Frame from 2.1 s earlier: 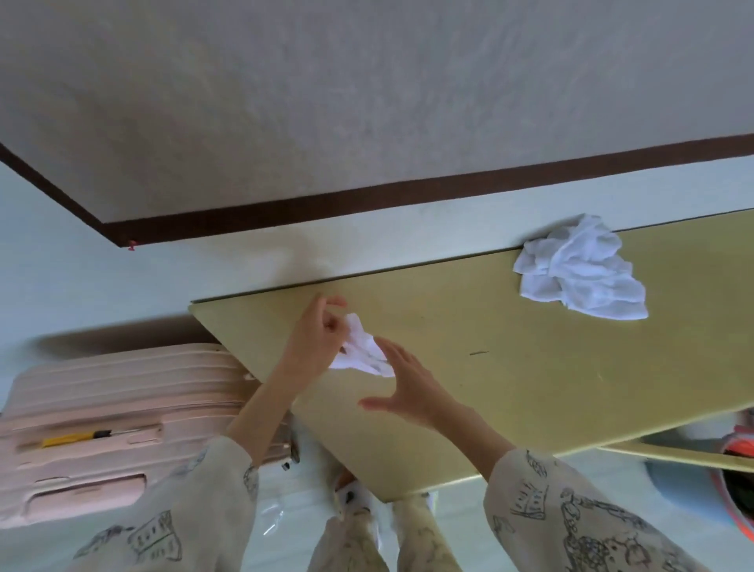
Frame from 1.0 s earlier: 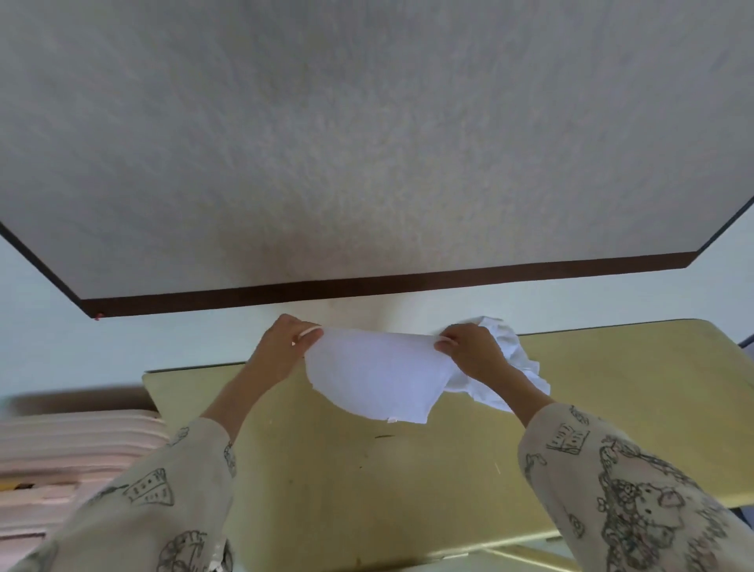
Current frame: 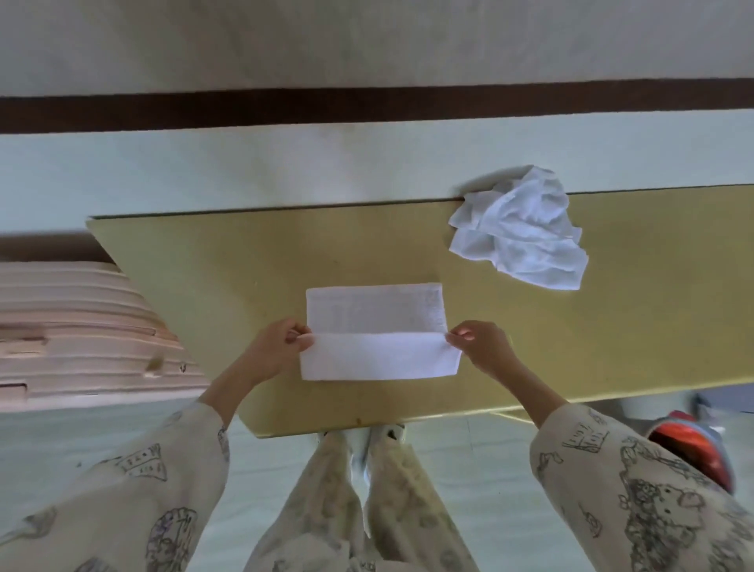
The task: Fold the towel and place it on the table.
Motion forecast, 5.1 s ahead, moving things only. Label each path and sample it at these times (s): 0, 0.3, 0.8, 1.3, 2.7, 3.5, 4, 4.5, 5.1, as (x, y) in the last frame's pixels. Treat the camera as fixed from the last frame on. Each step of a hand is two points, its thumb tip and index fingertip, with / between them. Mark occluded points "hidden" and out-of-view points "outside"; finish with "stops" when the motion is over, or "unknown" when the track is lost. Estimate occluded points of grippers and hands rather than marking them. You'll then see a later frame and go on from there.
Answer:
small white towel: (377, 334) (378, 323) (377, 322) (376, 321) (374, 319) (357, 320) (356, 319) (401, 315) (422, 314)
left hand: (309, 339)/(310, 339) (314, 297)/(315, 297) (311, 289)/(310, 292) (310, 288)/(306, 289) (355, 319)/(349, 291) (321, 316)/(304, 323) (315, 293)/(312, 308) (370, 276)/(369, 285) (415, 291)/(420, 291)
right hand: (449, 336)/(449, 340) (438, 292)/(438, 292) (437, 284)/(436, 287) (435, 282)/(439, 285) (386, 320)/(394, 290) (361, 328)/(368, 297) (360, 328)/(367, 298) (445, 316)/(433, 312) (434, 310)/(434, 321)

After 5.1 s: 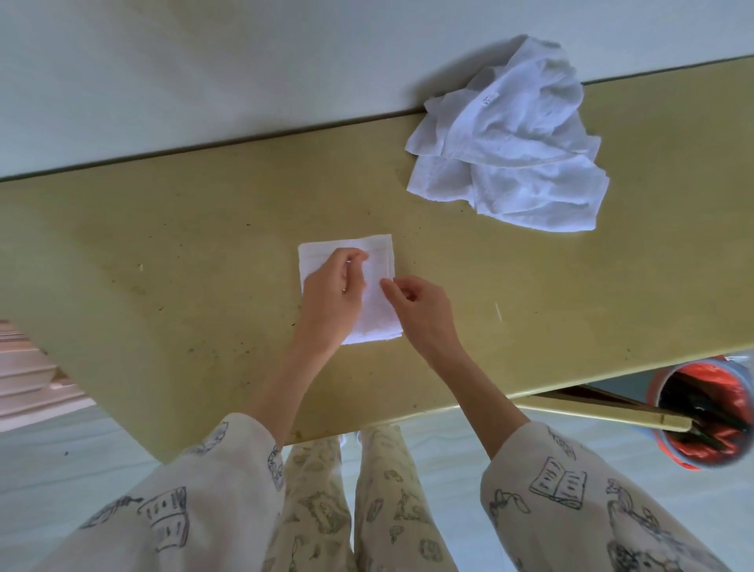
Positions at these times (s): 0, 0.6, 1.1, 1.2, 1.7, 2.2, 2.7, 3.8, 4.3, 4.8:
small white towel: (369, 289) (360, 330) (353, 339) (355, 344) (357, 350) (353, 356) (353, 355) (353, 347) (352, 351) (340, 355)
left hand: (354, 258)/(366, 255) (331, 315)/(323, 320) (327, 286)/(335, 280) (325, 290)/(330, 287) (330, 296)/(330, 296) (307, 322)/(302, 322) (308, 318)/(302, 305) (384, 370)/(390, 323) (341, 359)/(336, 316) (310, 351)/(313, 310)
right hand: (386, 280)/(387, 297) (384, 282)/(388, 272) (405, 313)/(404, 307) (406, 310)/(405, 305) (411, 316)/(406, 307) (389, 316)/(396, 321) (397, 317)/(395, 324) (408, 374)/(418, 384) (371, 345)/(383, 308) (361, 332)/(377, 296)

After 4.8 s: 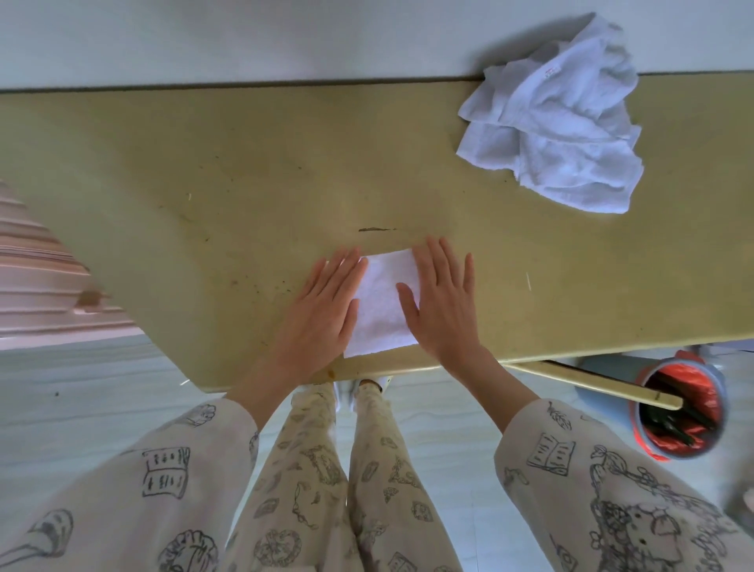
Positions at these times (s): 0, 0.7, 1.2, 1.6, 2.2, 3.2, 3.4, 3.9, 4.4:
small white towel: (379, 302) (377, 339) (302, 363) outside hidden hidden hidden outside outside
left hand: (353, 294)/(358, 256) (252, 330)/(253, 299) (167, 489)/(168, 447) outside outside unknown
right hand: (402, 282)/(417, 252) (356, 301)/(373, 288) (273, 369)/(289, 370) outside unknown

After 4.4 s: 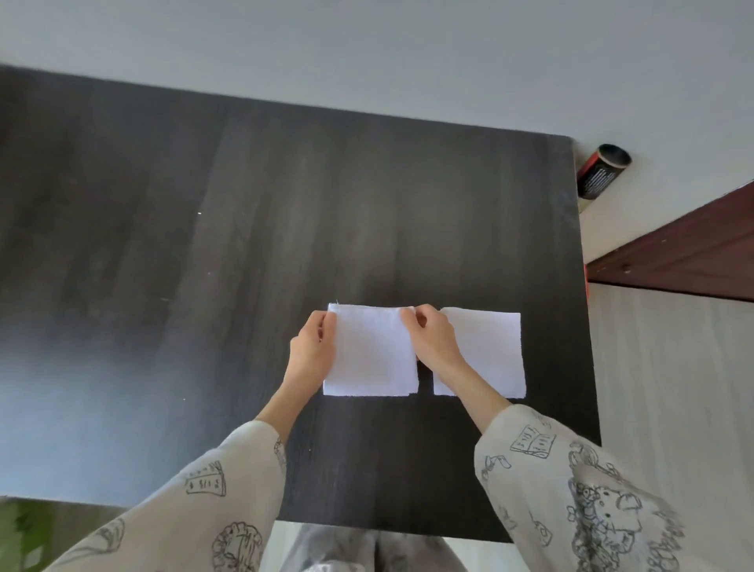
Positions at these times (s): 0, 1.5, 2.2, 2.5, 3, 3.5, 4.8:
left hand: (327, 314)/(336, 329) (321, 322)/(311, 310) outside outside outside outside unknown
right hand: (406, 306)/(405, 318) (421, 338)/(429, 327) outside outside unknown

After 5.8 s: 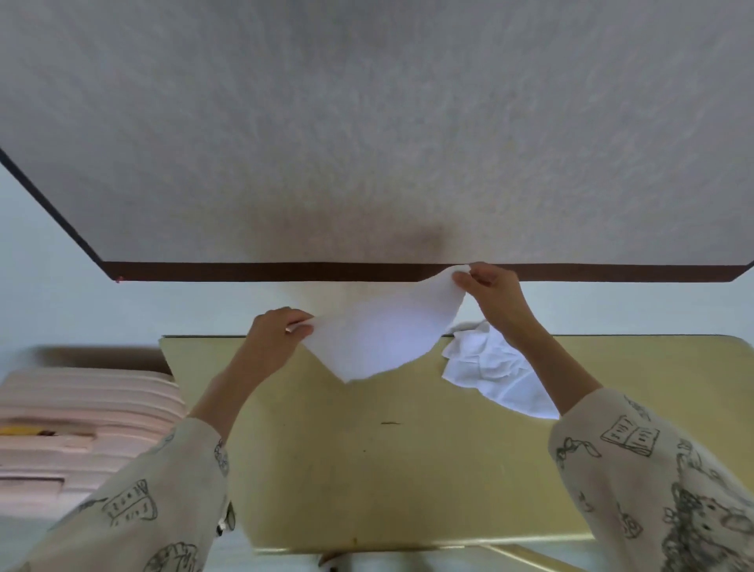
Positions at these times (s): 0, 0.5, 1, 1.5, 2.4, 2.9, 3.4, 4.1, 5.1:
small white towel: (383, 330) (370, 421) (376, 447) (376, 450) (375, 449) (376, 445) (376, 453) (366, 451) (390, 433)
left hand: (307, 322)/(311, 318) (304, 448)/(307, 446) (320, 419)/(319, 417) (323, 414)/(322, 414) (323, 412)/(321, 410) (358, 442)/(362, 426) (364, 456)/(362, 426) (338, 425)/(324, 419) (369, 408)/(364, 413)
right hand: (457, 276)/(464, 290) (432, 443)/(431, 448) (435, 428)/(443, 445) (435, 422)/(437, 427) (433, 423)/(435, 429) (396, 436)/(399, 421) (389, 451)/(398, 422) (368, 453)/(373, 424) (422, 431)/(412, 432)

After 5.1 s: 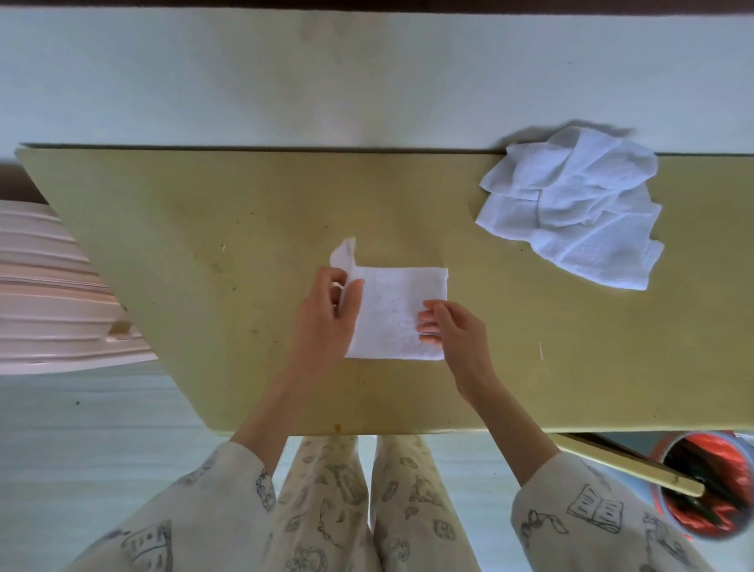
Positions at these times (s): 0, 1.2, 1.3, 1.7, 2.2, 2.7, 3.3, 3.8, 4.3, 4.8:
small white towel: (390, 311) (415, 311) (415, 311) (418, 311) (409, 312) (404, 311) (405, 313) (402, 323) (393, 360) (302, 472)
left hand: (357, 278)/(348, 285) (393, 335)/(396, 300) (393, 336)/(396, 300) (394, 334)/(396, 297) (395, 337)/(398, 295) (399, 336)/(376, 286) (387, 321)/(355, 323) (369, 300)/(336, 283) (368, 343)/(359, 337) (253, 476)/(253, 475)
right hand: (439, 306)/(423, 305) (456, 294)/(452, 300) (455, 293)/(452, 299) (447, 308)/(450, 306) (422, 310)/(430, 276) (418, 311)/(431, 274) (423, 344)/(423, 319) (434, 308)/(444, 291) (410, 338)/(424, 330) (302, 434)/(331, 447)

